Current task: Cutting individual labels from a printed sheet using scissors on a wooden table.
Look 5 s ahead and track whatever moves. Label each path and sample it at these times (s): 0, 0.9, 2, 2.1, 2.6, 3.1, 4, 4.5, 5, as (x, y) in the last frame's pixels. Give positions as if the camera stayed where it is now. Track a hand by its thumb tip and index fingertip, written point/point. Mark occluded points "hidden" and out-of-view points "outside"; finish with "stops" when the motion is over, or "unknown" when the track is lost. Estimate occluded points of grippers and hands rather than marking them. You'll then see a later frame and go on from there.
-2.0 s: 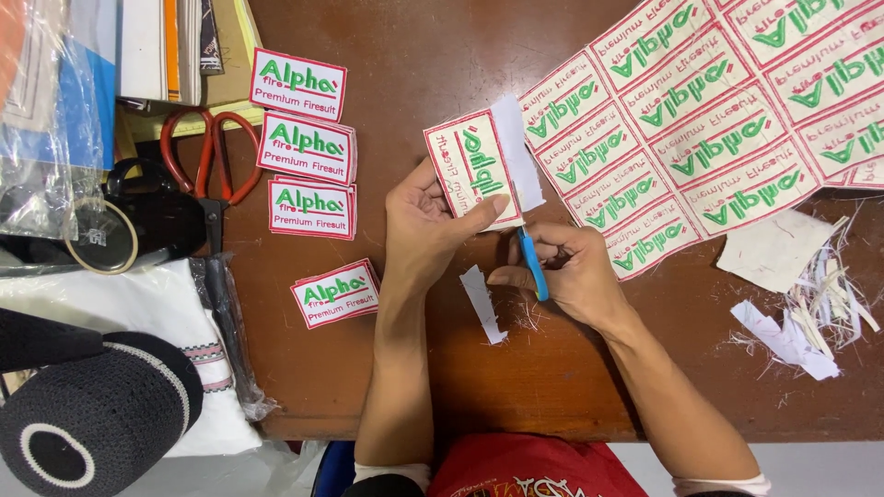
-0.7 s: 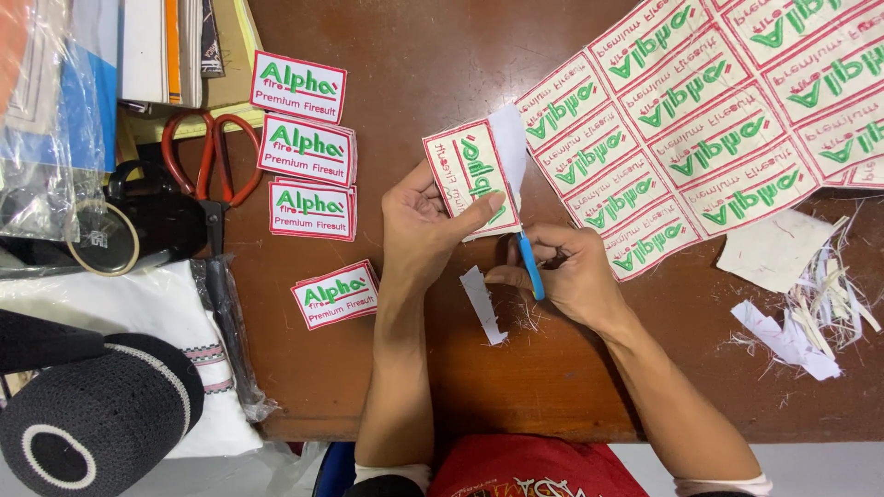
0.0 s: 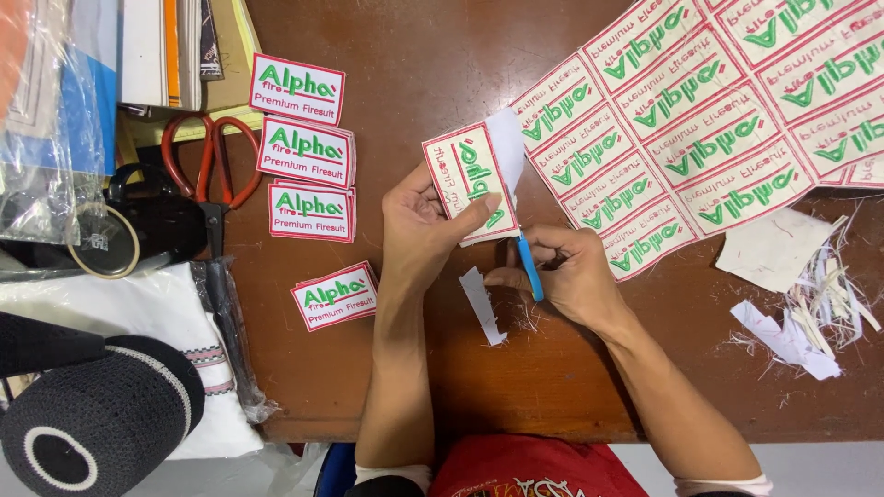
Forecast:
embroidered Alpha label: (470, 184) (474, 191) (479, 196) (480, 196) (482, 199) (479, 201) (479, 210) (486, 213) (488, 215)
white backing strip: (507, 150) (513, 162) (520, 168) (519, 167) (521, 165) (517, 160) (517, 170) (526, 176) (527, 177)
left hand: (506, 202)/(479, 164) (506, 204)/(479, 161) (513, 212)/(485, 167) (513, 210)/(485, 166) (514, 213)/(487, 167) (502, 199)/(485, 174) (507, 205)/(488, 182) (516, 208)/(498, 187) (515, 211)/(499, 188)

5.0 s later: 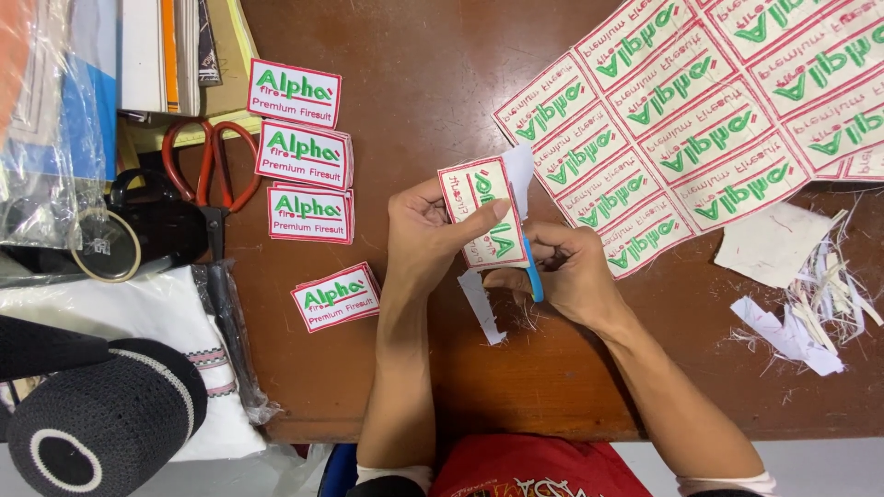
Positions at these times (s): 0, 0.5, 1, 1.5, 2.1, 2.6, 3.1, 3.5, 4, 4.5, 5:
embroidered Alpha label: (482, 214) (485, 216) (486, 218) (485, 224) (490, 234) (493, 238) (495, 239) (495, 239) (495, 246) (498, 250) (499, 252)
white backing strip: (519, 175) (520, 173) (519, 172) (515, 174) (523, 183) (527, 188) (527, 188) (521, 184) (524, 191) stops
left hand: (508, 209)/(492, 187) (512, 211)/(494, 187) (513, 214)/(495, 194) (493, 197)/(482, 187) (501, 207)/(487, 201) (506, 211)/(492, 205) (508, 215)/(496, 207) (507, 216)/(494, 207) (505, 205)/(495, 197) (509, 210)/(501, 201) (512, 213)/(503, 203)
right hand: (488, 282)/(491, 258) (493, 286)/(501, 260) (494, 279)/(498, 257) (492, 285)/(492, 260) (489, 289)/(493, 266) (494, 280)/(495, 261) (492, 276)/(493, 258) (490, 272)/(493, 257) (492, 277)/(493, 259) (500, 272)/(500, 259) (500, 268)/(502, 255)

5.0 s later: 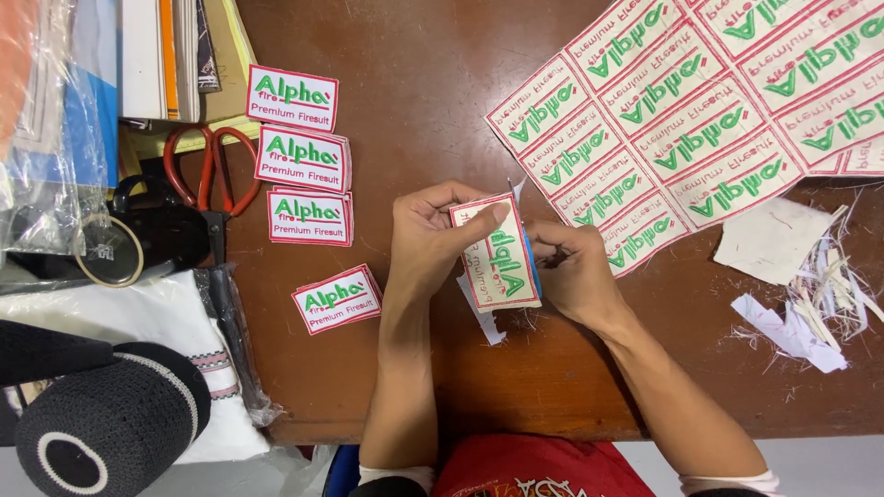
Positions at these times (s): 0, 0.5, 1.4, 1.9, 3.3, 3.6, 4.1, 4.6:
blue-handled scissors: (528, 243) (527, 240) (533, 234) (590, 212) (605, 271) (641, 240) (648, 230) (585, 253)
embroidered Alpha label: (495, 251) (494, 255) (489, 256) (486, 230) (511, 287) (506, 271) (516, 240) (453, 233)
white backing strip: (518, 192) (515, 189) (479, 158) stops
left hand: (507, 213)/(498, 203) (510, 215)/(503, 204) (507, 216)/(499, 204) (485, 198)/(471, 184) (528, 270)/(514, 251) (530, 252)/(513, 238) (521, 291)/(504, 233) (510, 241)/(482, 222)
right hand: (497, 267)/(498, 255) (499, 267)/(500, 259) (511, 263)/(516, 250) (537, 225)/(546, 223) (536, 302)/(558, 275) (569, 260)/(589, 234) (566, 235)/(600, 224) (534, 291)/(552, 262)

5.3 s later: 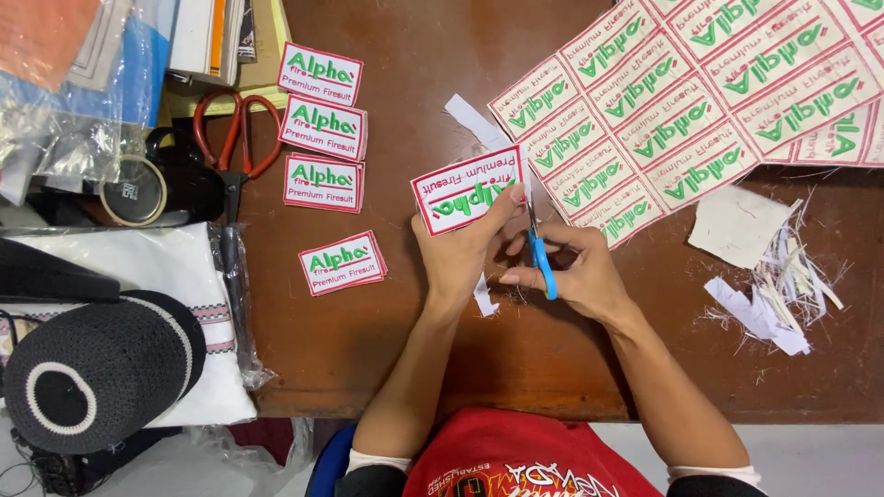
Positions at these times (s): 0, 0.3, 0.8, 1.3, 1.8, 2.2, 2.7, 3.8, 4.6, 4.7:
blue-handled scissors: (536, 237) (539, 233) (543, 234) (545, 232) (547, 233) (548, 233) (546, 234) (542, 237) (649, 203) (634, 205)
embroidered Alpha label: (468, 189) (477, 190) (481, 187) (480, 192) (480, 192) (482, 195) (479, 194) (468, 188) (551, 202) (542, 201)
left hand: (522, 204)/(484, 178) (530, 206)/(498, 178) (539, 213)/(507, 184) (534, 220)/(497, 192) (530, 212)/(494, 192) (532, 214)/(497, 192) (529, 213)/(494, 190) (523, 197)/(487, 169) (600, 275)/(583, 200) (595, 244)/(578, 191)
right hand: (502, 280)/(508, 249) (506, 274)/(512, 245) (511, 272)/(517, 242) (513, 278)/(519, 241) (514, 279)/(519, 240) (515, 276)/(518, 239) (511, 277)/(522, 247) (513, 281)/(524, 252) (601, 209)/(604, 214) (585, 212)/(590, 218)

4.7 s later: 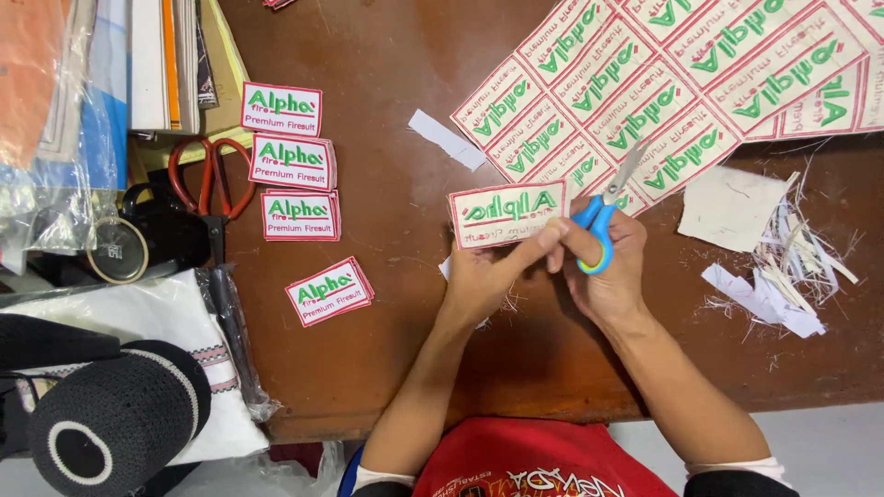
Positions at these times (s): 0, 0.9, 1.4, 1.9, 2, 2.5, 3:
blue-handled scissors: (605, 207) (514, 256) (520, 251) stops
embroidered Alpha label: (508, 214) (441, 206) (449, 208) stops
left hand: (563, 256)/(542, 201) (492, 217)/(467, 195) (505, 225)/(479, 201) stops
right hand: (555, 219)/(563, 225) (484, 301)/(489, 273) (490, 297)/(497, 269) stops

